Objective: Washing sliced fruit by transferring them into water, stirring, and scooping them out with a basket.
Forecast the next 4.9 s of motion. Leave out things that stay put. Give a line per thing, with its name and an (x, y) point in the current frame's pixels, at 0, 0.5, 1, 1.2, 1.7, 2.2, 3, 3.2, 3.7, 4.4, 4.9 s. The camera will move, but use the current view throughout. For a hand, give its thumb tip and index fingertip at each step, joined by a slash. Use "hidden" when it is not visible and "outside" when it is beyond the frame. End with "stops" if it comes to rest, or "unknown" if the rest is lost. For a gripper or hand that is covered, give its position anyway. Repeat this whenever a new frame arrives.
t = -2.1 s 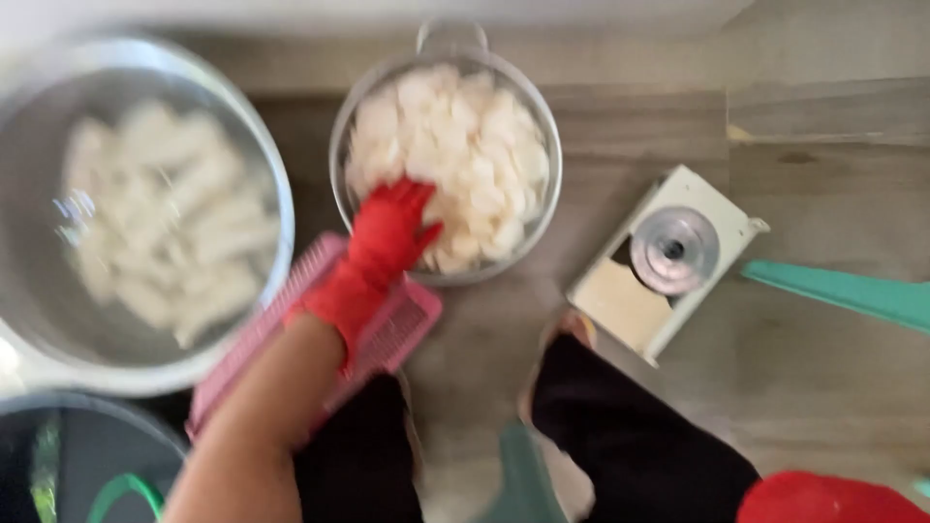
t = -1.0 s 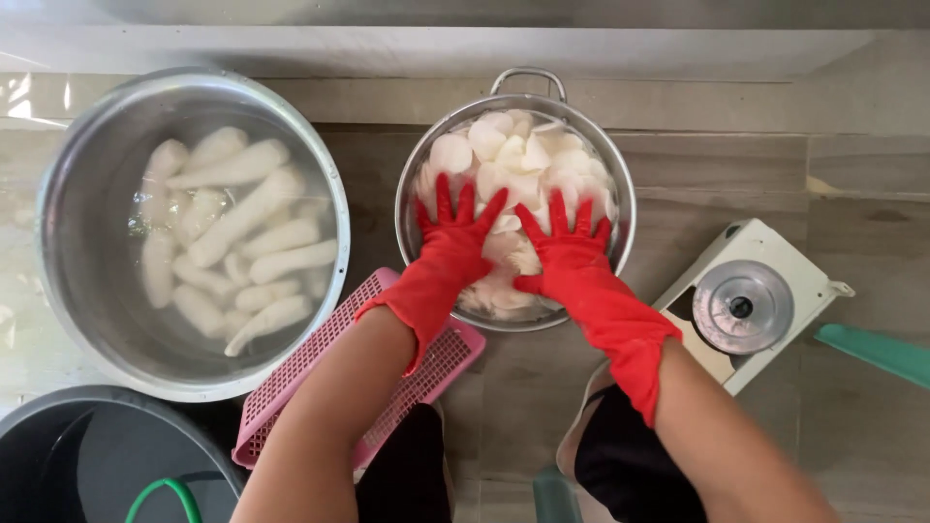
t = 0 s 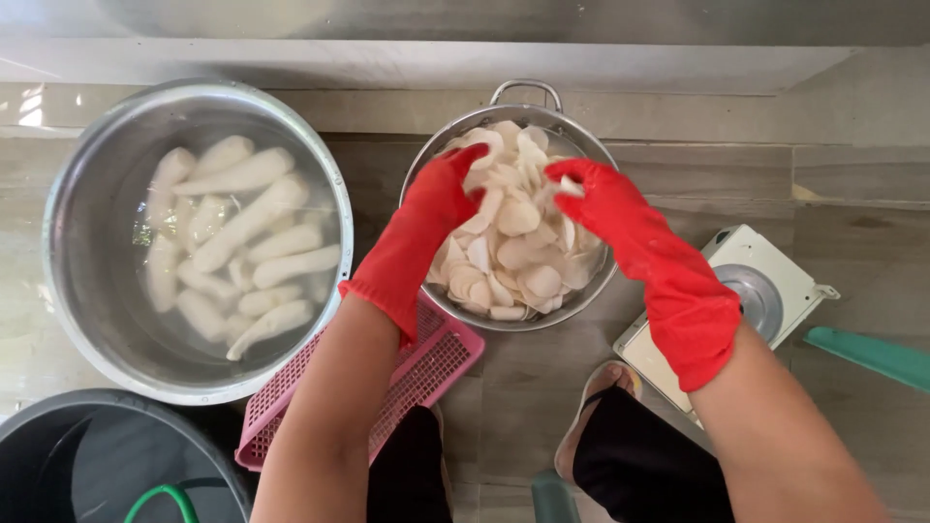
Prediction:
left hand: (490, 191)/(492, 149) (490, 219)/(458, 175) (479, 211)/(460, 164) (477, 252)/(480, 211) (473, 231)/(470, 213) (456, 216)/(457, 185) (493, 224)/(475, 212) (493, 207)/(491, 197) (465, 259)/(467, 205) (468, 271)/(469, 232) (465, 335)/(503, 291)
right hand: (548, 208)/(546, 173) (502, 236)/(536, 189) (534, 218)/(543, 182) (512, 289)/(508, 242) (507, 253)/(511, 224) (528, 229)/(534, 210) (512, 258)/(522, 211) (522, 216)/(535, 225) (543, 214)/(550, 176) (528, 267)/(554, 207) (520, 301)/(531, 259)

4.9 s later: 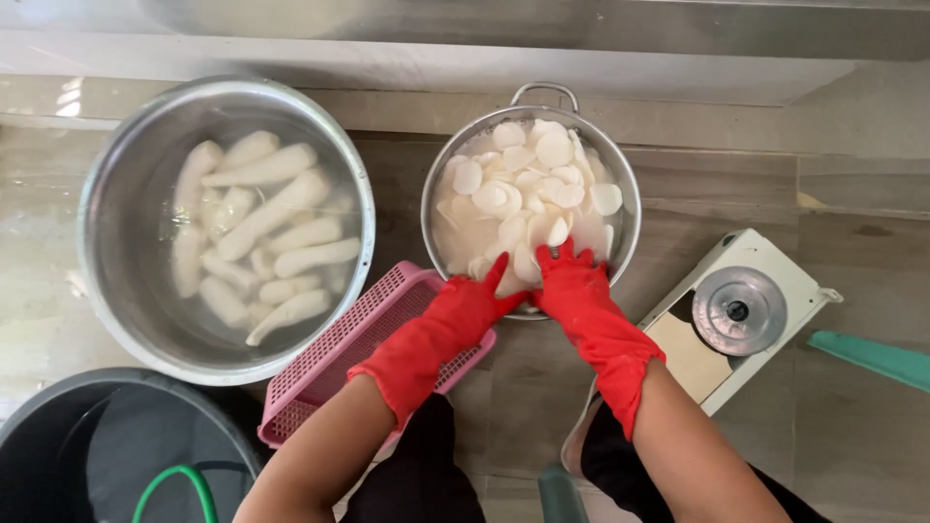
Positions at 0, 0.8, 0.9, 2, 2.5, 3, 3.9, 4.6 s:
pink plastic basket: (373, 354) (373, 354) (373, 354) (311, 295) (332, 298) (223, 243) (294, 266) (294, 266)
large steel basin of peeled roots: (227, 231) (227, 231) (227, 231) (227, 231) (227, 231) (227, 231) (238, 238) (279, 261)
left hand: (478, 322)/(516, 281) (367, 371)/(373, 341) (345, 379)/(339, 342) (256, 360)/(244, 351) (256, 371)/(235, 356) (227, 324)/(223, 328) (311, 342)/(307, 359) (386, 402)/(403, 365)
right hand: (531, 292)/(543, 253) (526, 347)/(538, 302) (519, 347)/(529, 297) (513, 283)/(524, 238) (512, 293)/(514, 279) (542, 289)/(552, 274) (535, 314)/(580, 263) (564, 281)/(573, 272)

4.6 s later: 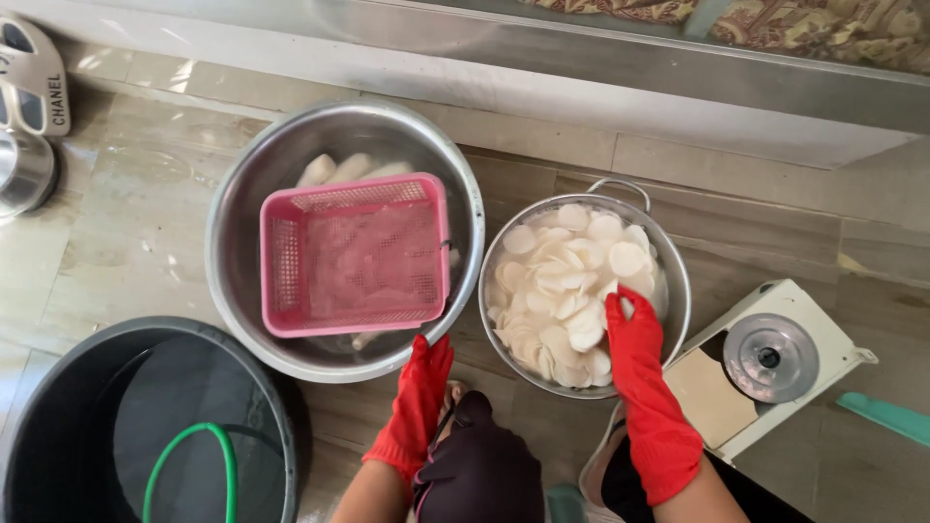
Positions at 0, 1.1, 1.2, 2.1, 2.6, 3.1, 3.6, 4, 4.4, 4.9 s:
left hand: (417, 389)/(438, 357) (559, 293)/(552, 266) (557, 288)/(553, 269) (588, 251)/(585, 250) (568, 271)/(564, 254) (542, 308)/(528, 264) (548, 286)/(550, 261) (545, 280)/(544, 270) (571, 275)/(566, 246) (553, 268)/(545, 258)
right hand: (604, 298)/(612, 292) (574, 302)/(601, 287) (595, 304)/(609, 290) (604, 290)/(611, 286) (591, 286)/(613, 270) (576, 308)/(625, 292) (582, 296)/(604, 293) (600, 294)/(610, 299) (591, 293)/(620, 288) (553, 303)/(582, 283)

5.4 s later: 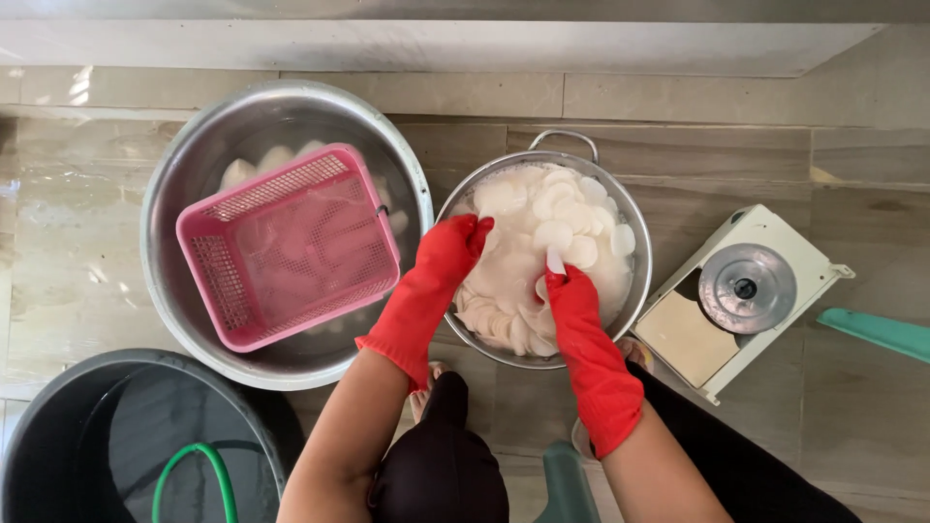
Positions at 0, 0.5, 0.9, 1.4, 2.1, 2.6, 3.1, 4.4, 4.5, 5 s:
left hand: (490, 230)/(481, 219) (494, 245)/(493, 235) (499, 309)/(498, 281) (507, 274)/(513, 241) (498, 312)/(496, 284) (516, 276)/(507, 260) (512, 262)/(499, 260) (500, 251)/(500, 238) (499, 248)/(502, 230) (519, 252)/(502, 240)
right hand: (542, 272)/(548, 267) (550, 271)/(558, 264) (510, 310)/(522, 293) (538, 274)/(550, 262) (540, 269)/(552, 271) (537, 273)/(553, 266) (544, 266)/(561, 271) (542, 244)/(550, 237) (547, 232)/(552, 212) (540, 248)/(551, 232)

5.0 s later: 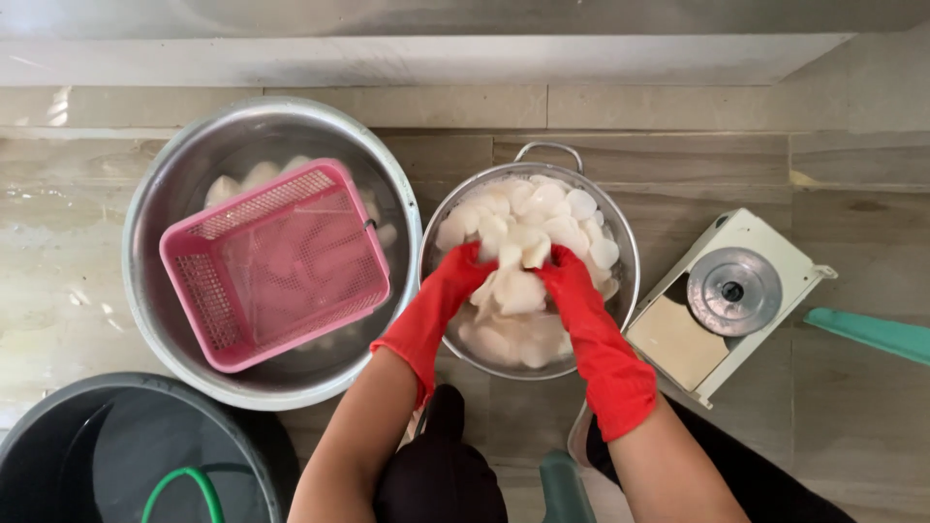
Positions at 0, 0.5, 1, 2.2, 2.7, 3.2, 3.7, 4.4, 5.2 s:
left hand: (505, 264)/(488, 252) (503, 298)/(489, 274) (500, 268)/(490, 263) (501, 269)/(492, 270) (503, 271)/(482, 247) (496, 265)/(488, 243) (496, 319)/(484, 284) (506, 290)/(479, 261) (481, 254)/(477, 229)
right hand: (525, 258)/(536, 242) (531, 295)/(545, 261) (539, 270)/(546, 265) (524, 280)/(544, 273) (537, 287)/(589, 258) (535, 270)/(557, 265) (517, 296)/(540, 283) (556, 278)/(583, 251) (561, 273)/(584, 241)

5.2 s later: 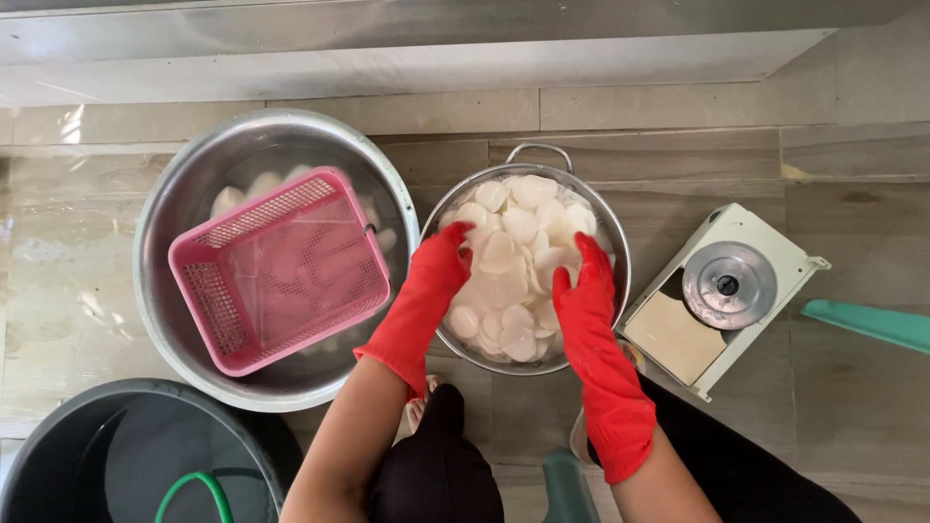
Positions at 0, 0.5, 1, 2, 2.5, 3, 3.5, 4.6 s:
handful of white slices: hidden hidden hidden (525, 240) (510, 241) (308, 258) (294, 272) (294, 272)
left hand: (477, 254)/(474, 229) (520, 262)/(516, 236) (505, 254)/(486, 229) (527, 228)/(514, 220) (454, 256)/(481, 226) (261, 256)/(268, 252) (275, 269)/(240, 268) (512, 264)/(509, 236)
right hand: (555, 270)/(577, 238) (538, 264)/(557, 258) (567, 266)/(575, 271) (532, 249)/(552, 228) (521, 248)/(540, 232) (303, 252)/(325, 228) (476, 237)/(490, 206) (502, 272)/(541, 252)

